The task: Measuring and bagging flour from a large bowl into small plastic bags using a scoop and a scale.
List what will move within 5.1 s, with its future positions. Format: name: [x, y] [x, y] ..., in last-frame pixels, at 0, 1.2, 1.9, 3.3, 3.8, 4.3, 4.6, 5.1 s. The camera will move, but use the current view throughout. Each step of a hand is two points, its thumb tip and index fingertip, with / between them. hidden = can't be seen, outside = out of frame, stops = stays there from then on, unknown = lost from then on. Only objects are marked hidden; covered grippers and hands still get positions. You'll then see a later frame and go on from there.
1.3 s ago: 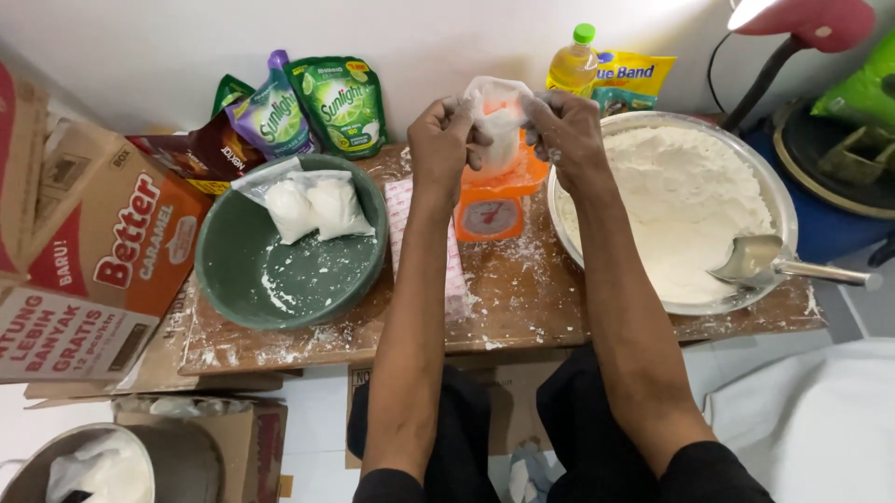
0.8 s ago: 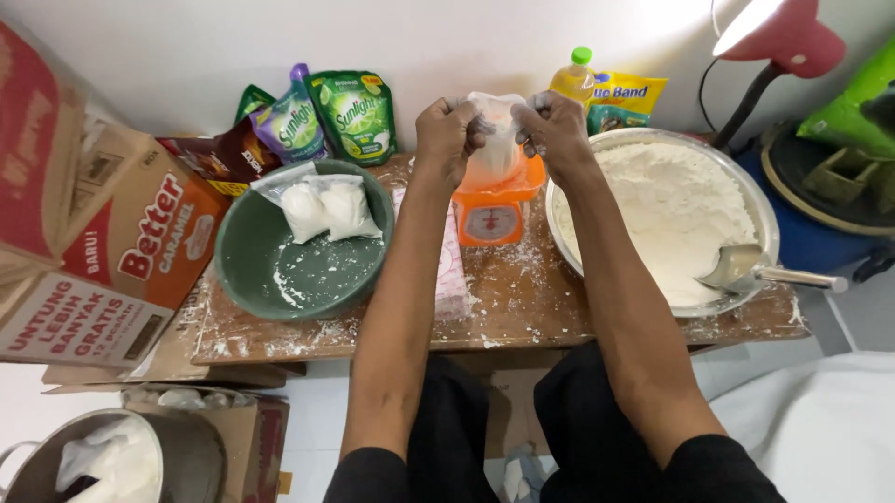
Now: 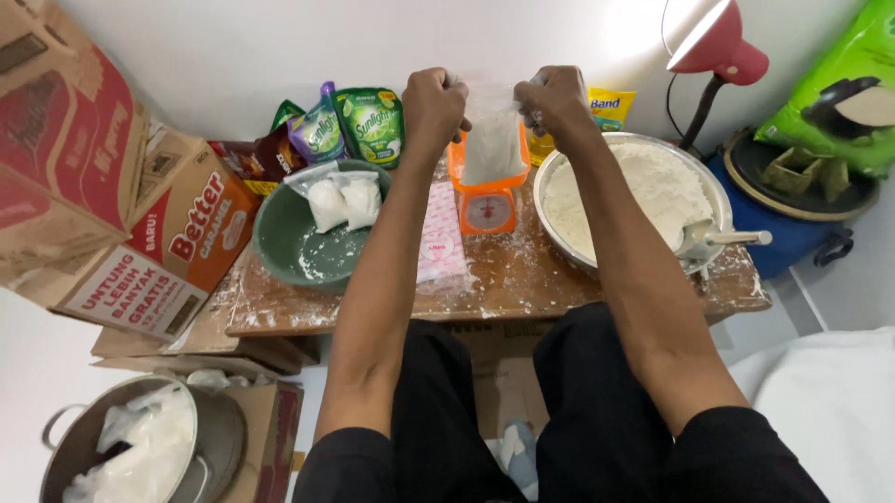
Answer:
small clear plastic bag of flour: [494, 140] [493, 240] [481, 235] stops
left hand: [457, 92]/[461, 102] [467, 220]/[473, 221] [459, 218]/[464, 215] [466, 220]/[471, 210] [467, 216]/[473, 206] [464, 203]/[468, 203] [468, 208]/[473, 200] [468, 212]/[469, 193]
right hand: [521, 96]/[525, 101] [513, 226]/[514, 220] [503, 227]/[504, 217] [492, 214]/[493, 204] [501, 205]/[498, 203] [494, 221]/[501, 216] [497, 210]/[502, 208] [513, 199]/[512, 207]

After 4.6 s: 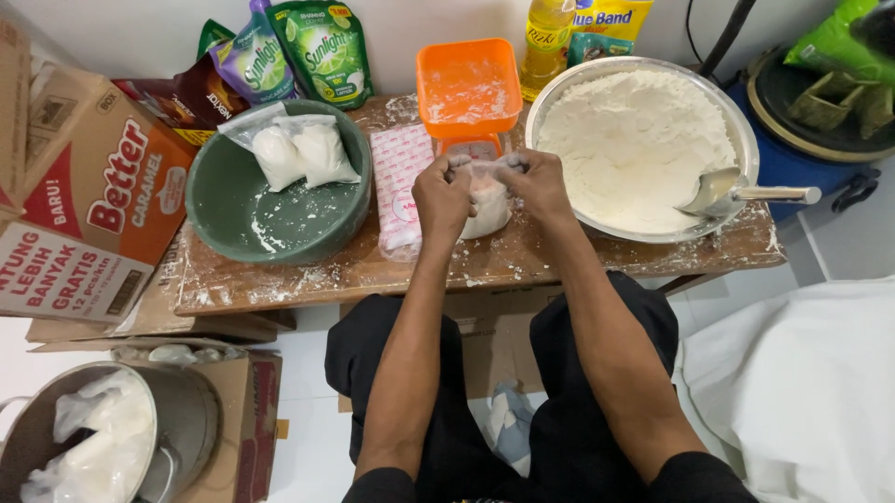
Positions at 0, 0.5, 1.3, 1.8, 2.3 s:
left hand: [463, 175]/[469, 163] [464, 181]/[463, 155] [477, 166]/[483, 153] [453, 169]/[449, 133] [490, 187]/[484, 188]
right hand: [497, 173]/[503, 169] [518, 159]/[516, 168] [509, 172]/[511, 164] [508, 162]/[515, 155] [506, 162]/[514, 144]

